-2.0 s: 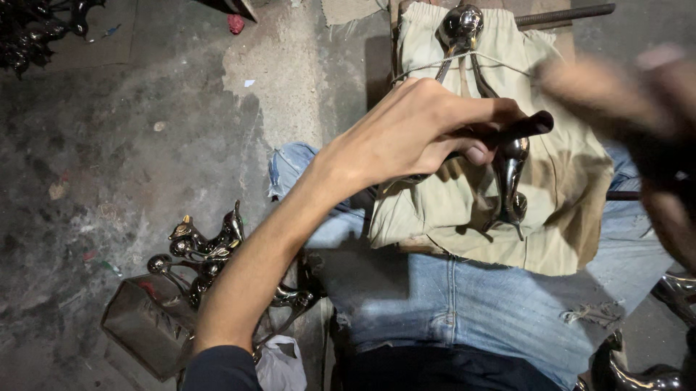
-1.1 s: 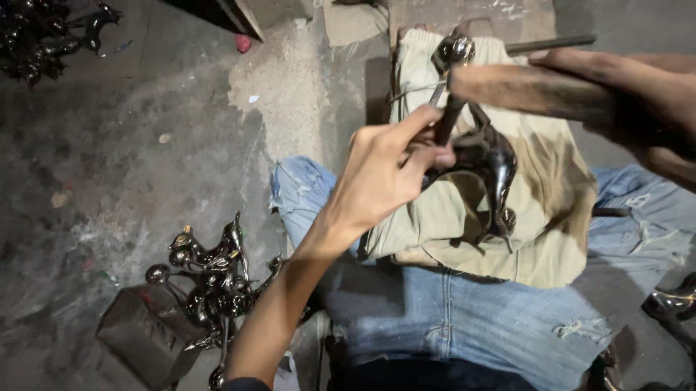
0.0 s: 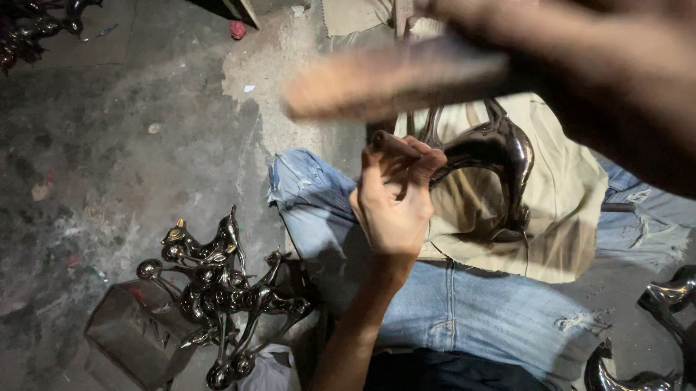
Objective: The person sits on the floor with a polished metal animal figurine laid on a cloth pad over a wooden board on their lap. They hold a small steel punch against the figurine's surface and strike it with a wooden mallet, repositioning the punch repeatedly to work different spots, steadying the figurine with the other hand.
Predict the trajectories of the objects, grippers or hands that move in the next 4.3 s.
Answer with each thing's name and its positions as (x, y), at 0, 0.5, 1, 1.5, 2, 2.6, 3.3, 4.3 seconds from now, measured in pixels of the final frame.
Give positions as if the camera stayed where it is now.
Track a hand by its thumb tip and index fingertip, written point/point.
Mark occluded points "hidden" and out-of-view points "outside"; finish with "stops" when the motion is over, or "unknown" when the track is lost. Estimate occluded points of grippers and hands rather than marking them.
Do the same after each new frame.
steel punch with red tip: (398, 147) (412, 133) (448, 129) (460, 139) (482, 141) (492, 145) (493, 139) (497, 131)
wooden mallet stick: (408, 81) (418, 90) (521, 26) (562, 119) (636, 105) (633, 120) (672, 161) (611, 59)
left hand: (434, 153)/(416, 150) (436, 148)/(428, 138) (441, 147)/(447, 126) (433, 156)/(463, 134) (437, 159)/(476, 129) (446, 160)/(483, 134) (463, 153)/(492, 127) (471, 152)/(495, 124)
right hand: (464, 63)/(422, 28) (513, 67)/(454, 33) (538, 73)/(502, 44) (594, 133)/(569, 92) (602, 156)/(584, 110) (612, 174)/(613, 139) (625, 201)/(627, 209) (586, 124)/(568, 73)

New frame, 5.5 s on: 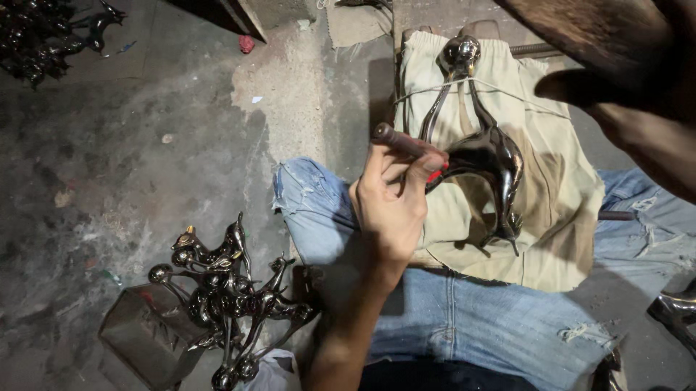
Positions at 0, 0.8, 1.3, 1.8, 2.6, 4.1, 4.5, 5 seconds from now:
steel punch with red tip: (407, 143) (401, 144) (418, 143) (435, 142) (436, 155) (439, 164) (508, 164) (503, 170)
wooden mallet stick: (593, 38) (393, 87) (422, 102) (563, 56) (534, 134) (684, 265) (663, 284) (634, 175)
left hand: (434, 154)/(420, 145) (421, 156)/(418, 148) (430, 154)/(432, 144) (436, 153)/(445, 144) (436, 166)/(446, 155) (453, 155)/(469, 146) (466, 156)/(507, 153) (473, 166)/(499, 159)
right hand: (556, 92)/(558, 43) (483, 64)/(409, 29) (494, 76)/(438, 33) (544, 113)/(513, 56) (594, 121)/(545, 79) (672, 258)/(679, 254) (689, 261)/(659, 266) (656, 184)/(660, 174)

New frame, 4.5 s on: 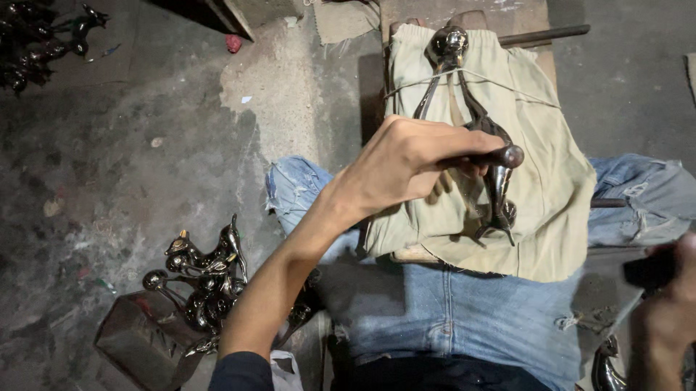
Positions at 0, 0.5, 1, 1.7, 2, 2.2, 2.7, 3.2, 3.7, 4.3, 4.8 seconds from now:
steel punch with red tip: (498, 156) (494, 163) (469, 134) (399, 138) (399, 132) (399, 134) (403, 136) (421, 138) (441, 138) (440, 160) (437, 161)
wooden mallet stick: (655, 269) (623, 163) (619, 33) (539, 60) (440, 54) (379, 21) (341, 37) (412, 54) (536, 105) (570, 143) (659, 115)
left hand: (457, 150)/(497, 145) (463, 159)/(489, 151) (458, 155)/(469, 128) (425, 146)/(416, 138) (426, 144)/(419, 138) (421, 145)/(418, 140) (426, 147)/(422, 138) (431, 148)/(436, 135) (436, 152)/(450, 136) (448, 165)/(456, 137) (438, 169)/(447, 150)
right hand: (679, 246)/(650, 252) (645, 171)/(648, 161) (610, 118)/(591, 76) (558, 107)/(556, 26) (515, 88)/(472, 5) (492, 66)/(423, 7) (481, 53)/(434, 1) (488, 32)/(451, 36) (559, 95)/(535, 57) (586, 129)/(569, 81) (591, 151)/(583, 101)

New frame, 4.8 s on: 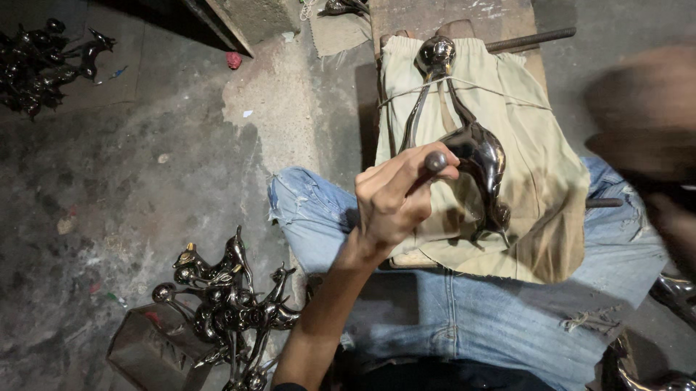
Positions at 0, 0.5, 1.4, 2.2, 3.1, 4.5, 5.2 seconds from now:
steel punch with red tip: (432, 167) (463, 174) (472, 209) (325, 215) (348, 257) (353, 233) (402, 196)
wooden mallet stick: (647, 114) (680, 157) outside (518, 305) stops
polished metal deer figurine: (473, 150) (473, 150) (473, 150) (473, 150) (457, 214) (459, 210) (455, 190)
left hand: (433, 175)/(441, 156) (435, 177)/(463, 153) (450, 192)/(464, 187) (343, 209)/(338, 211) (378, 248)/(360, 265) (382, 240)/(366, 233) (499, 244)/(460, 192)
right hand: (582, 153)/(570, 104) (595, 171)/(591, 122) (623, 226)/(609, 180) (647, 224)/(666, 208) (475, 287)/(529, 250) (593, 282)/(597, 264) (656, 252)/(654, 251)

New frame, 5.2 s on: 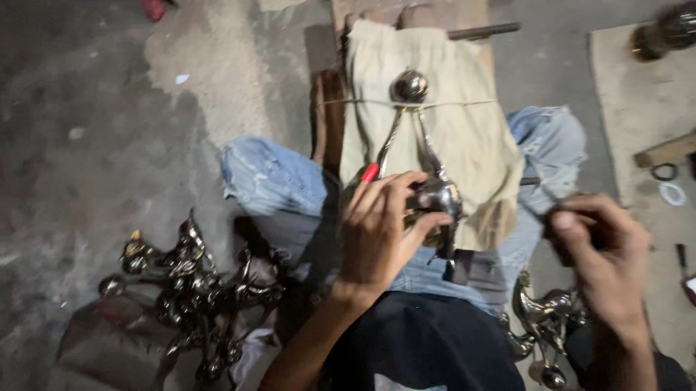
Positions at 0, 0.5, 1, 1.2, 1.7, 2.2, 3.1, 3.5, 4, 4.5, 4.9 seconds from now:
polished metal deer figurine: (430, 198) (433, 191) (437, 182) (436, 183) (434, 182) (432, 181) (426, 183) (424, 183) (426, 189) (425, 177) (427, 181)
metal divider compass: (549, 217) (543, 192) (520, 199) (518, 196) (501, 192) (494, 191) (451, 168) (478, 174) (442, 181) hidden hidden
left hand: (451, 220)/(419, 176) (456, 209)/(419, 169) (461, 199)/(425, 165) (462, 199)/(424, 162) (460, 194)/(427, 166) (462, 193)/(427, 165) (400, 180)/(383, 182) (397, 177)/(388, 176) (385, 178)/(383, 169) (383, 177)/(382, 182) (383, 175)/(377, 184)
right hand: (561, 217)/(559, 215) (513, 215)/(539, 178) (521, 208)/(516, 196) (520, 200)/(515, 184) (491, 210)/(496, 181) (487, 206)/(486, 173) (472, 170)/(494, 154) (502, 187)/(526, 157) (448, 176)/(454, 154) (452, 244)/(438, 205) (479, 262)/(439, 220)

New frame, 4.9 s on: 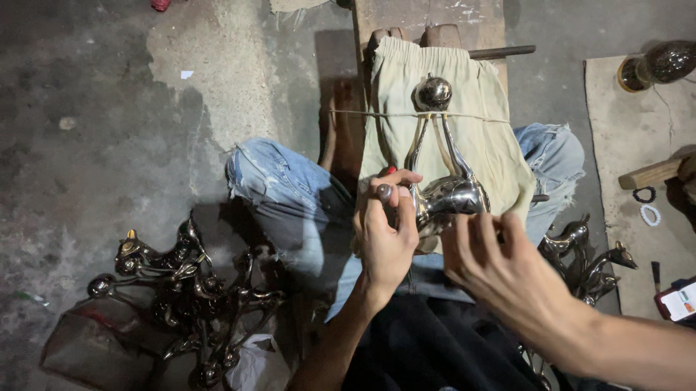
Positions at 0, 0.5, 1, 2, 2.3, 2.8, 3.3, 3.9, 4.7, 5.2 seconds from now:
steel punch with red tip: (386, 188) (383, 190) (379, 196) (361, 196) (345, 201) (387, 209) (391, 204) (381, 208) (376, 207) (371, 204)
polished metal deer figurine: (450, 198) (445, 194) (440, 200) (439, 203) (441, 197) (435, 197) stops
metal divider compass: hidden hidden (459, 209) (483, 188) (490, 182) (462, 215) (456, 211) (447, 212) (443, 189) (428, 186)
left hand: (403, 188)/(398, 197) (401, 189)/(392, 201) (398, 196)/(399, 196) (391, 190)/(379, 187) (387, 203)/(371, 203) (425, 217)/(393, 189) (424, 211)/(394, 189) (429, 217)/(395, 188) (433, 224)/(395, 185) (429, 234)/(391, 184)
right hand: (487, 274)/(451, 233) (482, 256)/(461, 212) (528, 227)/(487, 199) (445, 170)/(432, 173) (494, 191)/(474, 171) (457, 230)/(455, 205) (455, 227)/(449, 193) (461, 215)/(439, 194) (455, 205)/(453, 187) (440, 192)/(440, 160)

